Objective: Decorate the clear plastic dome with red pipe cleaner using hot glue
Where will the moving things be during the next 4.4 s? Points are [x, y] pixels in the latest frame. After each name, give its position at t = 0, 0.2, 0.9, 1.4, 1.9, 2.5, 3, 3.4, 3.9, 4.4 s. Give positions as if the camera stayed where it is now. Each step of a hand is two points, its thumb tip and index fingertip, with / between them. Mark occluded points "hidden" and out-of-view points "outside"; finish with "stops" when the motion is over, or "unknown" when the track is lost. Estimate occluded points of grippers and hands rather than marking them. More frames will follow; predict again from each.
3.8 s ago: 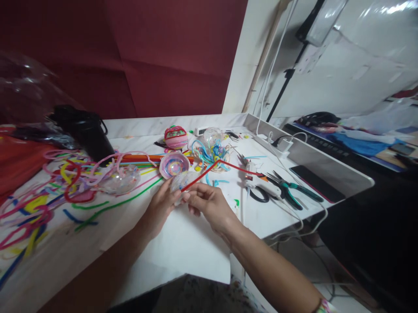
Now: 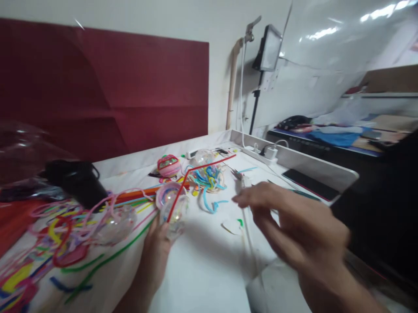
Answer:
red pipe cleaner: [189, 170] [191, 170] [191, 173] [191, 176] [197, 175] [210, 176] [213, 172] [221, 175] [221, 174] [210, 172]
white hot glue gun: [246, 183] [246, 183] [247, 188] [272, 175] [248, 225] [235, 221] [239, 237] [239, 242] [238, 244] [232, 243]
left hand: [171, 218]/[169, 203] [173, 217]/[173, 205] [172, 214]/[176, 209] [172, 220]/[177, 214] [174, 222]/[178, 209] [179, 227]/[175, 206] [182, 229]/[172, 208] [183, 230]/[171, 207] [183, 229]/[171, 207] [183, 226]/[177, 209]
right hand: [256, 206]/[236, 206] [269, 196]/[259, 194] [258, 199]/[251, 186] [267, 185]/[265, 184] [253, 242]/[235, 241] [238, 236]/[223, 236] [240, 255]/[228, 253] [242, 263]/[230, 255] [241, 263]/[228, 251] [239, 265]/[226, 244]

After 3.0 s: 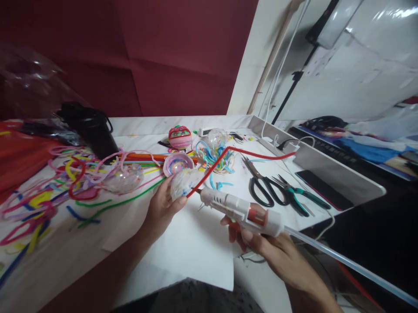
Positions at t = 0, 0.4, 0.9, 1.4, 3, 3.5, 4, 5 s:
red pipe cleaner: [229, 149] [237, 154] [236, 153] [226, 148] hidden hidden [217, 150] [217, 152]
white hot glue gun: [243, 213] [242, 218] [239, 219] [234, 217] [237, 214] stops
right hand: [241, 228]/[227, 225] [240, 236]/[228, 227] [238, 236]/[226, 224] [237, 237]/[225, 218] [241, 231]/[226, 219] [242, 231]/[227, 216] [242, 230]/[228, 214] [242, 233]/[231, 217]

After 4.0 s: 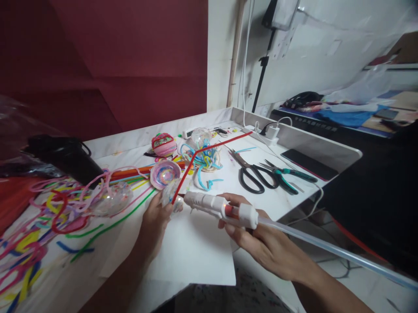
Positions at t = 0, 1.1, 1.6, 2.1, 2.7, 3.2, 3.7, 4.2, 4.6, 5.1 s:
white hot glue gun: [221, 210] [219, 213] [220, 213] [223, 207] [223, 205] [225, 200] [228, 201] [227, 203] [228, 202] [234, 199]
right hand: [227, 227]/[214, 213] [227, 230]/[216, 217] [227, 230]/[217, 215] [229, 224]/[218, 210] [228, 223]/[217, 208] [229, 219]/[222, 216] [230, 215]/[222, 204] [230, 219]/[222, 206] [230, 218]/[223, 205] [236, 213]/[227, 199]

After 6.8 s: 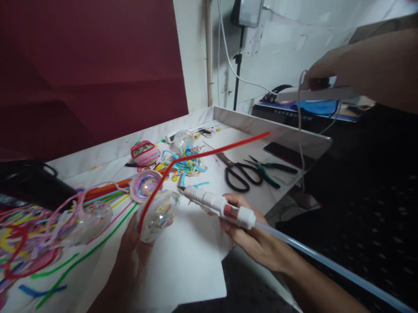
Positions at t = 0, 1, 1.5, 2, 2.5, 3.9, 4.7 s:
red pipe cleaner: [175, 162] [177, 162] [182, 165] [188, 167] [187, 169] [186, 173] [183, 176]
white hot glue gun: [219, 207] [231, 169] stops
left hand: [140, 226]/[149, 201] [142, 227]/[154, 204] [152, 226]/[157, 203] [155, 224]/[155, 203] [156, 223]/[155, 204] [151, 225]/[151, 204] [149, 227]/[147, 204]
right hand: [222, 223]/[215, 208] [241, 175]/[233, 171] [159, 202]/[171, 194] [158, 190]/[174, 192] [161, 191]/[178, 192] [163, 189]/[179, 195] [161, 193]/[175, 194]

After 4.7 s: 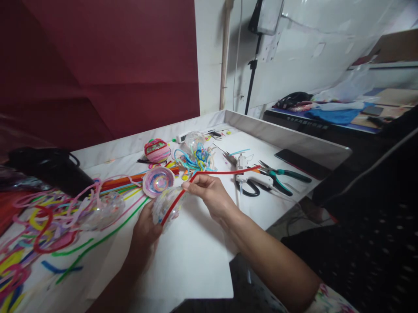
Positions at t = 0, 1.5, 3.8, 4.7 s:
red pipe cleaner: [197, 173] [200, 181] [201, 198] [201, 200]
left hand: [163, 219]/[160, 197] [163, 222]/[154, 201] [161, 233]/[159, 201] [153, 234]/[159, 203]
right hand: [179, 187]/[189, 189] [185, 190]/[189, 191] [191, 201]/[195, 196] [193, 199]/[189, 194]

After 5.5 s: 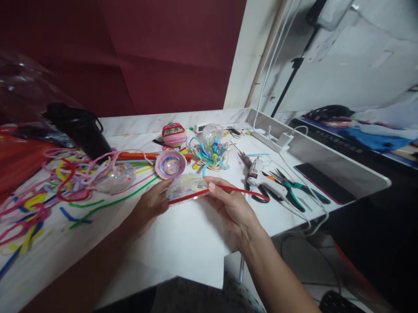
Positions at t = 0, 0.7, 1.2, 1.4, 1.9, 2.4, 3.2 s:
clear plastic dome: [187, 187] [179, 186] [175, 189] [176, 189] [176, 190] [174, 192] [171, 191]
red pipe cleaner: [216, 188] [204, 190] [198, 195] [197, 191] [199, 194] [196, 200] [194, 204]
right hand: [208, 184]/[205, 180] [189, 192]/[198, 181] [187, 195]/[195, 185] [191, 195]/[198, 190] [193, 195]/[195, 196] [186, 199]/[189, 202] [184, 202]/[187, 206]

